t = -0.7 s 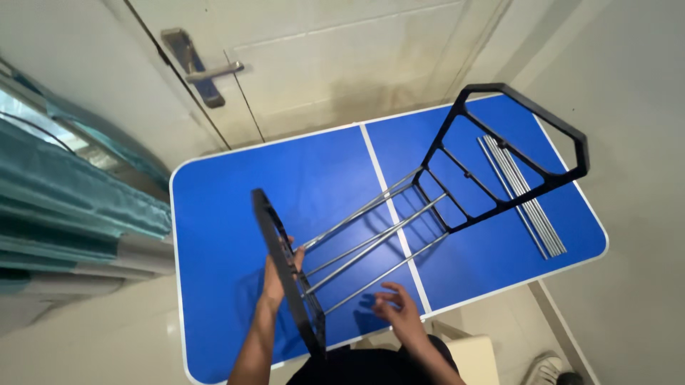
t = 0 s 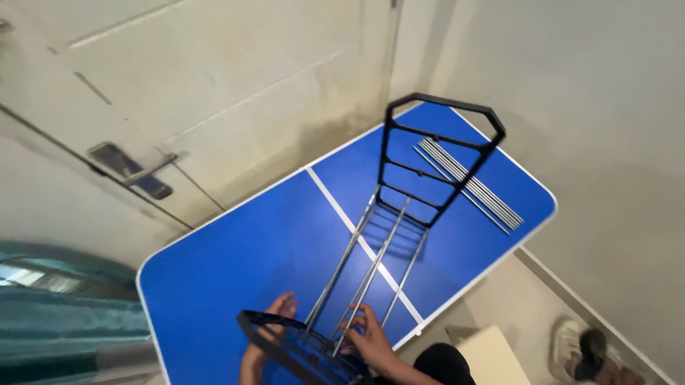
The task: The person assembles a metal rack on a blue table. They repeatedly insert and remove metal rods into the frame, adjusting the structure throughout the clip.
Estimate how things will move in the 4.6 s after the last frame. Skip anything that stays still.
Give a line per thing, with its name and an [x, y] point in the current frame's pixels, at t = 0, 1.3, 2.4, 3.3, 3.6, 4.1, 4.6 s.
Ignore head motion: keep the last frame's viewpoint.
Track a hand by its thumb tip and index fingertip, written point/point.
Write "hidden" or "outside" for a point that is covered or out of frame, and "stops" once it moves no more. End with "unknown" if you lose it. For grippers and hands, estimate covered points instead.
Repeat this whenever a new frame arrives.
black-sided metal rack: [367, 267] [353, 253] [324, 272] [321, 270] [309, 274] [328, 258] [327, 258]
silver metal rod: [342, 260] [327, 245] [305, 292] [297, 290] [297, 306] [324, 278] [333, 279]
silver metal rod: [372, 274] [374, 233] [321, 274] [311, 260] [299, 267] [333, 258] [324, 251]
left hand: [295, 309]/[296, 293] [341, 323]/[344, 312] [359, 343]/[354, 343] [351, 330]/[351, 330] [364, 327]/[363, 327] [282, 318]/[276, 315] [246, 287]/[241, 283]
right hand: [349, 332]/[351, 308] [395, 293]/[385, 273] [413, 272]/[399, 272] [374, 364]/[369, 361] [397, 322]/[392, 314] [425, 274]/[428, 256] [409, 325]/[409, 311]

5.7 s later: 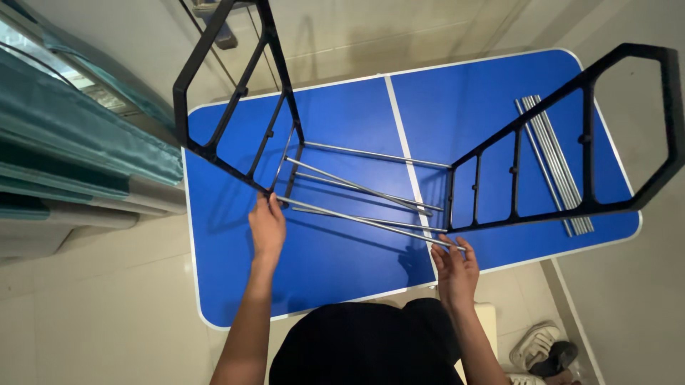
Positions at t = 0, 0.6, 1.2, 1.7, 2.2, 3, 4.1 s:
silver metal rod: [369, 222] [370, 225] [393, 236] [383, 250] [380, 244] [364, 239] [364, 224]
left hand: [273, 194]/[271, 193] [273, 200]/[271, 196] [276, 199]/[270, 195] [283, 203]/[277, 193] [306, 248]/[301, 229] [310, 246]/[309, 228] [286, 155]/[292, 160]
right hand: [454, 248]/[456, 239] [457, 247]/[457, 243] [484, 260]/[478, 260] [465, 250]/[462, 247] [455, 259]/[452, 259] [429, 262]/[430, 253] [384, 186]/[375, 174]

